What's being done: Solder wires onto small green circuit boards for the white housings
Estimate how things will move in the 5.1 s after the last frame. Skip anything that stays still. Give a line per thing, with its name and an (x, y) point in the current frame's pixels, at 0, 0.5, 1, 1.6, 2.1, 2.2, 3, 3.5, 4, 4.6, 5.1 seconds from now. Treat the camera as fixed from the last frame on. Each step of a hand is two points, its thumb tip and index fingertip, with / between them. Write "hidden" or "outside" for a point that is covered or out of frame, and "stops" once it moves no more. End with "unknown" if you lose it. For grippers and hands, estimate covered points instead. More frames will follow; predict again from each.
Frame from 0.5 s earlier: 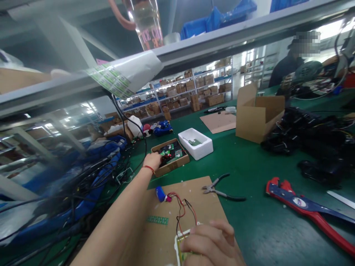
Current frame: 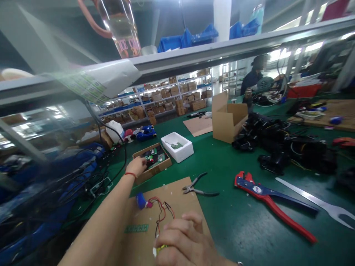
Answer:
black heat-shrink sleeve: (149, 162) (163, 219) (153, 230) (153, 222) (160, 239) (161, 242) (160, 223) (159, 222) (160, 226) (161, 225) (163, 229)
left hand: (150, 163)/(148, 159) (156, 205)/(159, 205) (157, 240)/(161, 221) (160, 231)/(164, 220) (165, 229)/(162, 243) (172, 253)/(173, 248) (167, 227)/(167, 225) (163, 229)/(169, 228) (160, 235)/(174, 227) (156, 232)/(174, 226) (163, 237)/(177, 221)
right hand: (166, 259)/(160, 257) (162, 245)/(166, 201) (148, 244)/(151, 223) (162, 230)/(162, 218) (179, 200)/(176, 205) (179, 204)/(174, 209) (169, 224)/(167, 215) (170, 227)/(164, 226) (172, 226)/(165, 226) (173, 224)/(167, 227) (172, 230)/(171, 233)

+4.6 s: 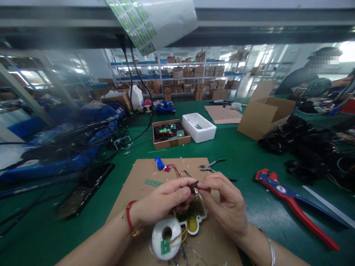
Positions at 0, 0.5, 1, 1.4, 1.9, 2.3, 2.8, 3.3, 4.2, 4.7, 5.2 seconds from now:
black heat-shrink sleeve: (192, 186) (192, 190) (189, 190) (189, 190) (185, 190) (181, 192) (156, 205) (153, 210) (165, 208) (163, 194) (164, 195)
small green circuit board: (165, 246) (165, 246) (165, 246) (165, 246) (165, 246) (165, 246) (165, 246) (174, 208) (173, 201) (173, 197) (174, 198)
left hand: (192, 190)/(203, 191) (196, 196)/(207, 188) (194, 194)/(205, 185) (194, 196)/(201, 187) (192, 192)/(202, 186) (187, 201)/(189, 190) (159, 212)/(163, 207) (156, 214)/(159, 213) (171, 209)/(175, 211) (163, 195)/(168, 190) (164, 195)/(170, 191)
right hand: (201, 190)/(199, 190) (199, 194)/(200, 196) (199, 196)/(199, 197) (199, 194)/(196, 194) (195, 199)/(187, 195) (197, 201)/(188, 200) (178, 248)/(179, 228) (184, 208)/(187, 210) (181, 211)/(184, 209) (184, 201)/(185, 203) (184, 201)/(183, 203)

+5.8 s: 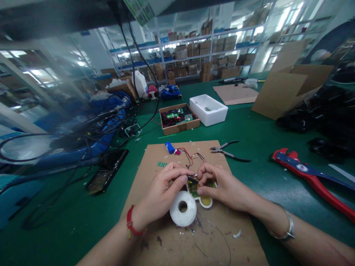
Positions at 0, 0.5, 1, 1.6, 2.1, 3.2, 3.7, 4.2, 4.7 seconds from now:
black heat-shrink sleeve: (191, 179) (195, 177) (198, 177) (173, 143) hidden hidden (165, 211) (161, 219) (169, 236)
white housing with yellow board and wired battery: (200, 191) (207, 196) (212, 192) (191, 149) (116, 161) (128, 193) (146, 222) (138, 197) (144, 203)
small green circuit board: (190, 175) (195, 172) (204, 165) (167, 122) hidden (171, 217) (176, 213) (176, 215) (183, 220)
left hand: (187, 175)/(196, 178) (201, 183)/(198, 166) (206, 183)/(211, 169) (177, 126)/(185, 129) (112, 137)/(119, 132) (163, 210)/(165, 211) (149, 195)/(158, 196) (168, 216)/(175, 214) (175, 218)/(176, 225)
right hand: (197, 192)/(199, 183) (202, 178)/(196, 158) (209, 168)/(209, 170) (221, 152)/(220, 143) (212, 162)/(208, 156) (186, 220)/(176, 220) (188, 220)/(177, 220) (185, 221)/(176, 221) (185, 228)/(186, 222)

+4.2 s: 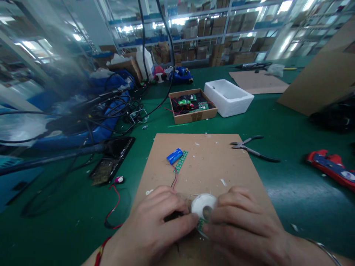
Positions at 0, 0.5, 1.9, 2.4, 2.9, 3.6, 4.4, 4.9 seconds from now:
black heat-shrink sleeve: (173, 216) (183, 236) hidden hidden (183, 220) stops
white housing with yellow board and wired battery: (150, 194) (156, 202) (157, 210) stops
small green circuit board: (202, 225) (209, 230) hidden (210, 237) stops
left hand: (192, 224)/(201, 223) (202, 229)/(202, 236) unknown
right hand: (215, 235)/(205, 234) (215, 243)/(213, 233) outside outside unknown

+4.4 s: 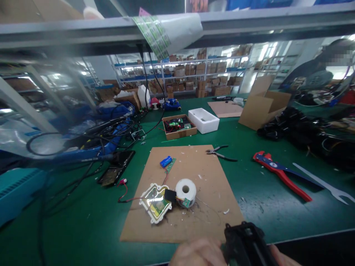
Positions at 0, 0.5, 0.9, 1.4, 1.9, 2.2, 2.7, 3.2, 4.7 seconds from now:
small green circuit board: (187, 202) (187, 202) (187, 202) (189, 200) (190, 197) (190, 195) (189, 192) (192, 207) (189, 196)
black plastic housing with wires: (261, 237) (256, 204) (250, 187) (240, 175) (230, 168) (225, 168) (230, 174) (229, 171) (229, 171)

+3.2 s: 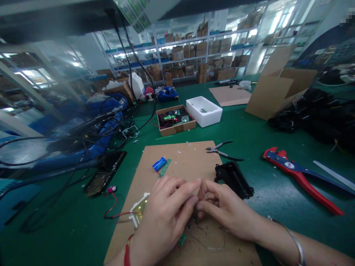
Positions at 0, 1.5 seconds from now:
small green circuit board: (183, 239) (182, 216)
left hand: (191, 197)/(201, 181) (174, 219)/(181, 220)

